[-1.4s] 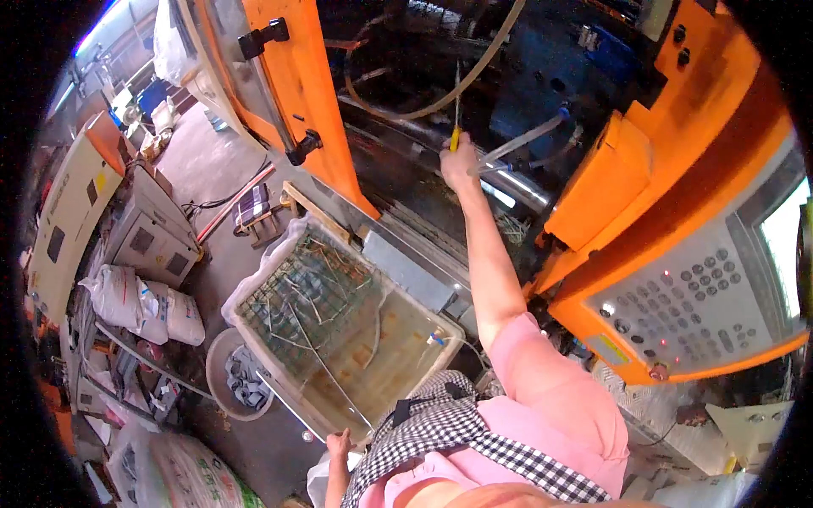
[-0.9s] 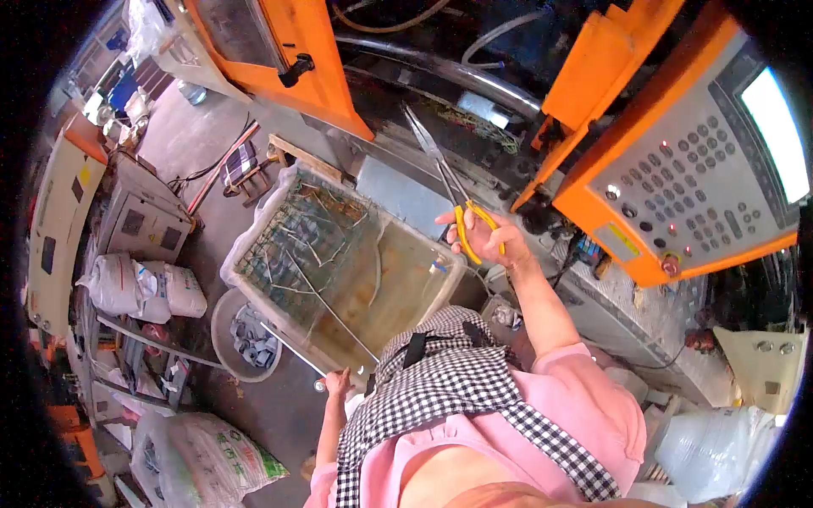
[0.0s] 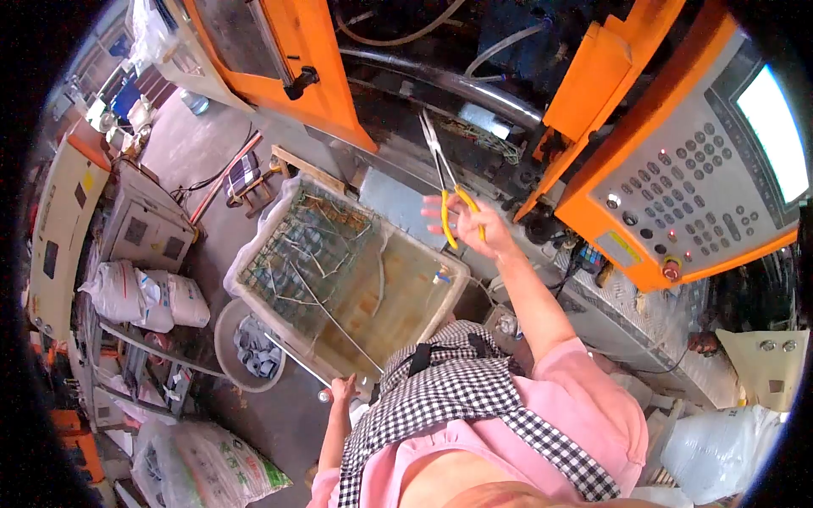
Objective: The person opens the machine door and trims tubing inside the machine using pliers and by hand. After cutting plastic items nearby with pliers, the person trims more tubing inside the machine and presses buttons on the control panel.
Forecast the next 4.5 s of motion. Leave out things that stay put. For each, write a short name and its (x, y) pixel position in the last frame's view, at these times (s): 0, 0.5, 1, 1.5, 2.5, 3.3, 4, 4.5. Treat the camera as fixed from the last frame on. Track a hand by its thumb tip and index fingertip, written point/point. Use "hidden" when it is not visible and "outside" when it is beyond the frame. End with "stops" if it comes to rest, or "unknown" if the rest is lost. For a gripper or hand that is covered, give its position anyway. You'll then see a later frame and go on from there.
yellow-handled long-nose pliers: (446, 180) (441, 54) (420, 112) (511, 282) (654, 292) (655, 304) (651, 296) (632, 288)
thin metal rod: (300, 362) (307, 357) (306, 352) (299, 332) hidden hidden hidden hidden
left hand: (357, 374)/(352, 382) (362, 378)/(358, 386) (358, 363)/(357, 373) (353, 338)/(345, 340) (421, 318)/(410, 321) (463, 313)/(453, 315) (458, 322)/(446, 325) (463, 313)/(453, 317)
right hand: (466, 224)/(450, 201) (427, 70)/(428, 55) (408, 123)/(408, 117) (515, 314)/(506, 294) (649, 312)/(655, 302) (650, 328)/(655, 316) (647, 320)/(650, 308) (618, 314)/(626, 308)

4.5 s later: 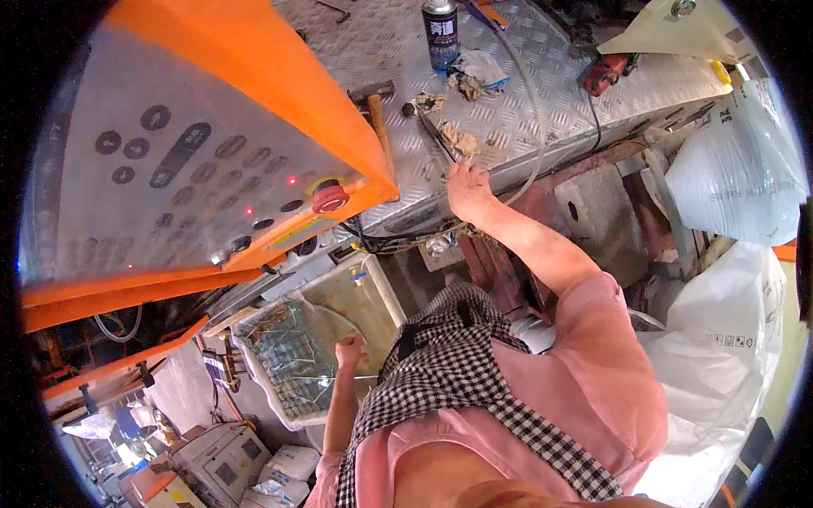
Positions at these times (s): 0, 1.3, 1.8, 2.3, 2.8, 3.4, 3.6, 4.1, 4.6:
yellow-handled long-nose pliers: (445, 149) (448, 191) (447, 191) (441, 185) (447, 171) (446, 167) (443, 169) (439, 193) (408, 177)
stained crumpled rag scrap: (432, 102) (432, 102) (432, 102) (432, 102) (432, 102) (432, 102) (418, 113) stops
small dirty rag wad: (412, 109) (412, 109) (412, 109) (404, 134) (414, 112) (421, 112) (412, 118) (410, 132) (410, 132)
left hand: (359, 334)/(361, 340) (361, 348)/(358, 355) (358, 347)/(359, 353) (359, 348)/(359, 356) (360, 347)/(358, 357) (358, 348)/(359, 358) (358, 347)/(358, 353) stops
right hand: (461, 190)/(463, 172) (480, 235)/(459, 213) (480, 233)/(454, 210) (466, 220)/(446, 205) (472, 212)/(455, 198) (467, 198)/(446, 181) (466, 206)/(448, 190) (466, 237)/(448, 219) (422, 216)/(425, 194)

